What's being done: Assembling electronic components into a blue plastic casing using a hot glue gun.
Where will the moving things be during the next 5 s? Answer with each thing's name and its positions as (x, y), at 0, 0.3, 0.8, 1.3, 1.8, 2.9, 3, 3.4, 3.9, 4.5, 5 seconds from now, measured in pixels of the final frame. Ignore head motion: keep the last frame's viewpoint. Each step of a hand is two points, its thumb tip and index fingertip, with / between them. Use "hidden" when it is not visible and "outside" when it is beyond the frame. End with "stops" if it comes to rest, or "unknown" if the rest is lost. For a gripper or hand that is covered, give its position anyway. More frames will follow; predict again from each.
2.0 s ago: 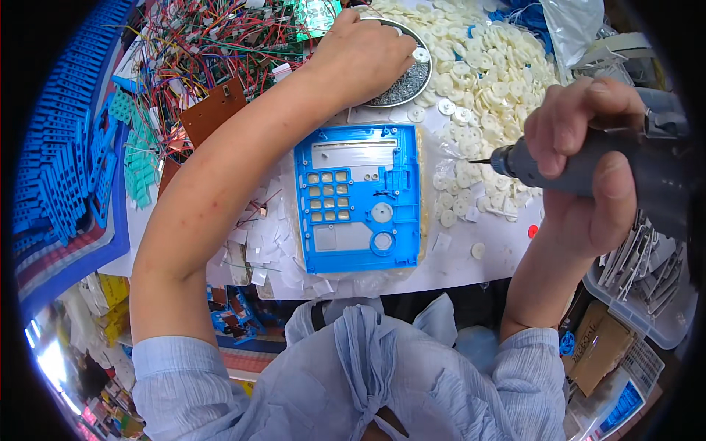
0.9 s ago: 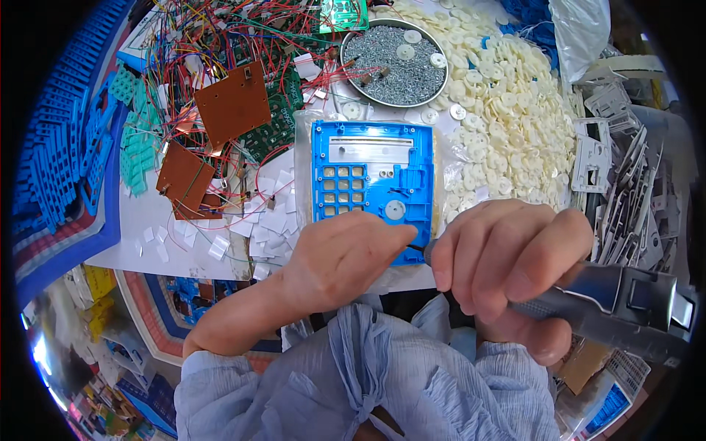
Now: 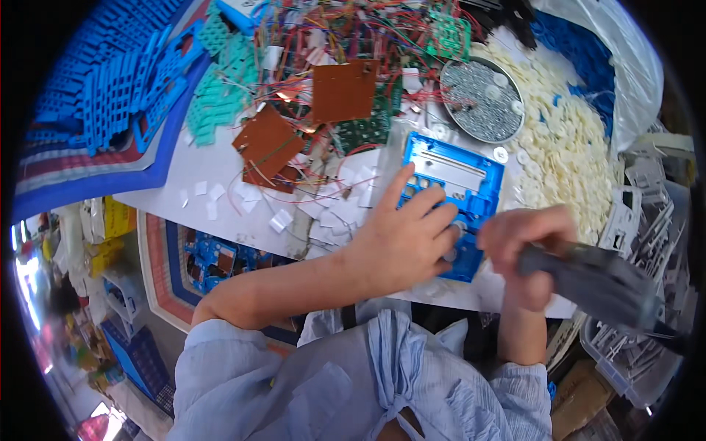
gray electric screwdriver: (585, 281) (642, 265) (650, 249) (651, 255) stops
teal rubber keypad: hidden hidden (220, 110) (199, 113) (422, 211) (422, 201) stops
brown circuit board with wires: (268, 141) (268, 141) (268, 141) (268, 141) (268, 141) (268, 141) (270, 137) (192, 134) (145, 62) (366, 120) (407, 204)
green circuit board with wires: (364, 127) (364, 127) (364, 127) (364, 127) (364, 127) (364, 127) (364, 127) (327, 150) (262, 174) stops
reddish-brown circuit board: (270, 176) (270, 176) (270, 176) (270, 176) (270, 176) (270, 176) (270, 176) (262, 175) (225, 157) stops
left hand: (437, 267)/(448, 237) (310, 207)/(301, 188) (229, 118)/(216, 108) (181, 139)/(187, 121) (352, 244)/(360, 216) (285, 173)/(273, 150) (277, 160)/(247, 121) (225, 153)/(167, 121) (198, 83)/(125, 47) (283, 167)/(250, 8) (364, 193)/(386, 203)
right hand: (535, 293)/(531, 225) (643, 265)/(652, 205) (640, 243)/(657, 211) (616, 347)/(651, 294) (435, 205)/(432, 195) (469, 225)/(474, 209) (465, 239)/(470, 224) (454, 241)/(457, 229) (428, 246)/(431, 233) (404, 126)/(404, 137) (433, 172)/(450, 193)

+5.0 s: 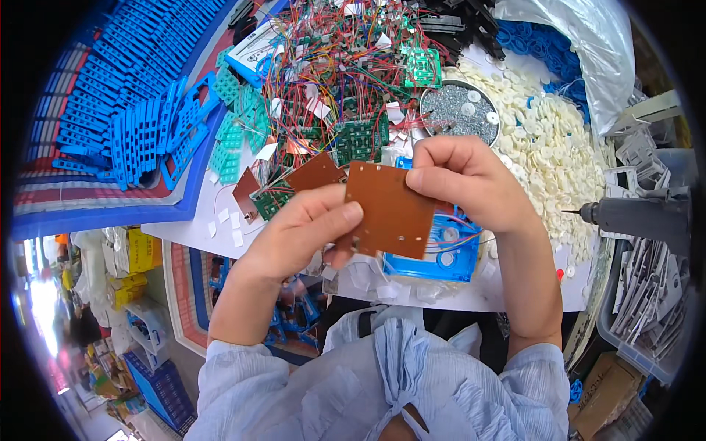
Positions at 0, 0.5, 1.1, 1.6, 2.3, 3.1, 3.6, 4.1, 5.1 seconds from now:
brown circuit board with wires: (388, 211) (410, 277) (402, 277) (390, 260) (358, 219) (358, 242) (425, 315) (422, 228) (420, 212)
left hand: (356, 206)/(377, 215) (383, 267)/(395, 259) (380, 252)/(352, 251) (293, 233)/(281, 209) (338, 241)/(351, 215) (347, 261)/(361, 236) (391, 322)/(404, 318) (396, 310)/(387, 245) (406, 287)/(407, 238)
right hand: (403, 183)/(422, 198) (407, 230)/(421, 229) (439, 265)/(445, 252) (418, 278)/(428, 265) (426, 243)/(425, 227) (419, 284)/(418, 259) (428, 332)/(419, 301) (421, 213)/(426, 213) (428, 202)/(431, 164)

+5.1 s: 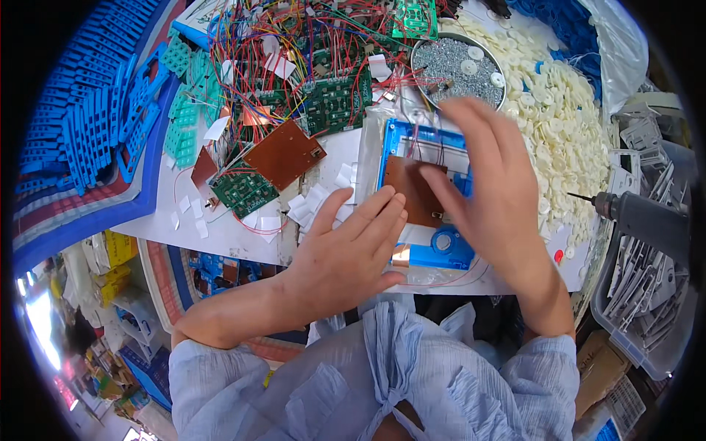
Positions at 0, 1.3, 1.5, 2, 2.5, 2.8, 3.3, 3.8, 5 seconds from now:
gray electric screwdriver: (651, 219) (651, 219) (651, 219) (651, 219) (617, 244) (559, 289) (552, 287) (558, 272) (527, 289)
left hand: (397, 277)/(397, 219) (485, 80)/(475, 73) (493, 87)/(479, 80) (392, 233)/(388, 231) (391, 237)/(395, 229) (395, 240)/(395, 231) (396, 240)/(395, 231) (393, 243)/(391, 231) (393, 250)/(400, 229)
right hand: (425, 180)/(431, 134) (403, 253)/(407, 197) (406, 254)/(410, 198) (496, 268)/(502, 219) (592, 272)/(594, 177) (489, 335)/(503, 253) (464, 338)/(480, 263) (472, 303)/(493, 231) (384, 251)/(394, 237)

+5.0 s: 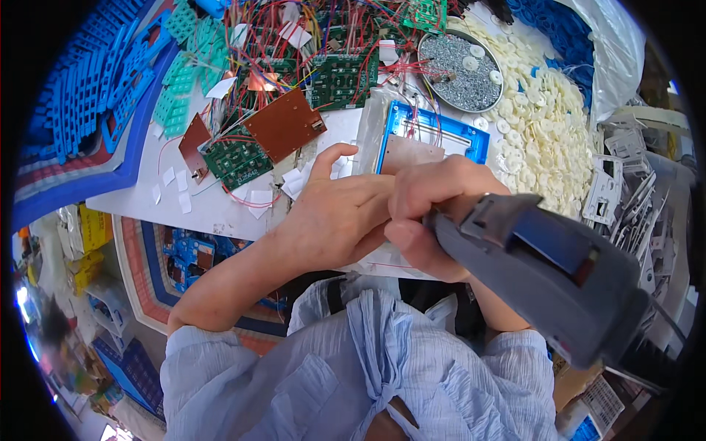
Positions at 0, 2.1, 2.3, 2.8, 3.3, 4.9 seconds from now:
gray electric screwdriver: (529, 265) (573, 197) (573, 179) (592, 247) (598, 246) (592, 283)
left hand: (389, 231)/(399, 209) (404, 239)/(411, 192) (404, 240)/(415, 197) (396, 248)/(417, 207) (395, 239)/(411, 201) (408, 225)/(417, 215)
right hand: (393, 222)/(408, 207) (473, 172)/(490, 152) (458, 165)/(477, 142) (559, 267)/(553, 198) (559, 262)/(549, 196) (578, 347)/(576, 260)

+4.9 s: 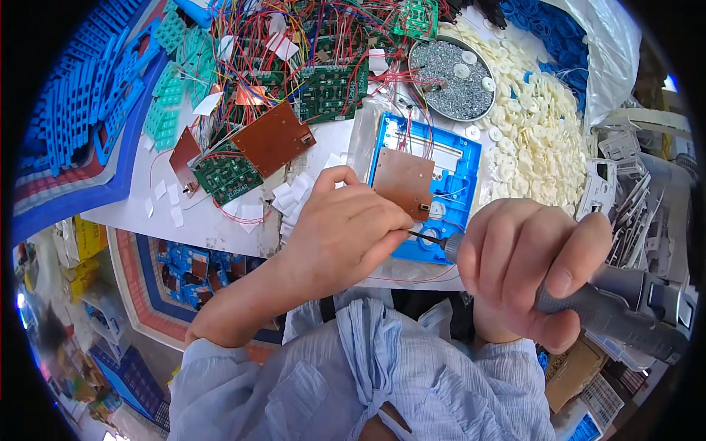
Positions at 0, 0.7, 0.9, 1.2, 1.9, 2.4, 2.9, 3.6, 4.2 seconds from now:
gray electric screwdriver: (579, 300) (562, 212) (564, 213) (561, 206) (619, 232) (602, 90) (561, 289) (520, 288) (513, 282)
left hand: (396, 237)/(404, 228) (362, 246)/(372, 214) (358, 246)/(370, 212) (356, 248)/(367, 215) (382, 193)/(374, 183) (625, 156)/(622, 142) (373, 213)/(366, 199) (370, 242)/(355, 238) (373, 244)/(354, 238)
right hand: (562, 366)/(561, 279) (531, 228)/(509, 155) (532, 246)/(514, 167) (505, 233)/(492, 156) (529, 187)/(524, 147) (497, 73)/(486, 60) (470, 281)/(482, 222) (433, 269)/(456, 261) (422, 271)/(450, 233)

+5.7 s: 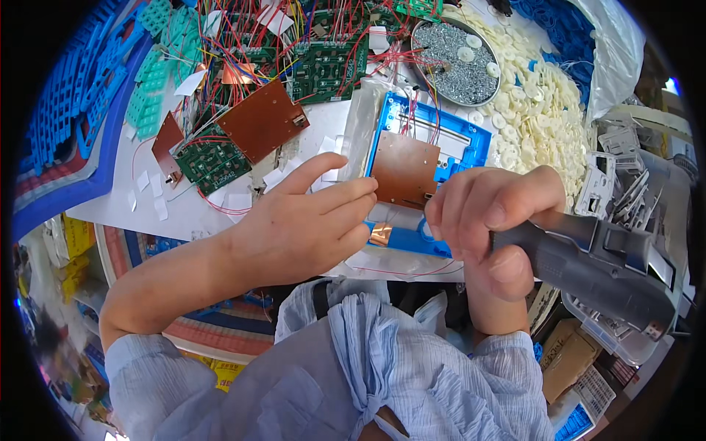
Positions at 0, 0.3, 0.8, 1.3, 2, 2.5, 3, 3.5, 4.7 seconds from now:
gray electric screwdriver: (568, 265) (605, 230) (623, 85) (626, 188) (540, 283) (537, 280) (534, 289) (535, 284) (546, 153)
left hand: (347, 237)/(343, 235) (371, 217)/(366, 209) (632, 157)/(638, 161) (567, 213)/(569, 218) (367, 229)/(352, 230) (369, 229)/(356, 229) (368, 230)/(355, 230) (369, 231)/(360, 229) (568, 235)/(541, 257)
right hand: (503, 276)/(502, 201) (485, 194)/(503, 158) (496, 64)/(499, 46) (516, 144)/(535, 111) (507, 303)/(504, 241) (512, 300)/(515, 245) (496, 309)/(505, 256) (483, 307)/(492, 234) (390, 207)/(402, 171)

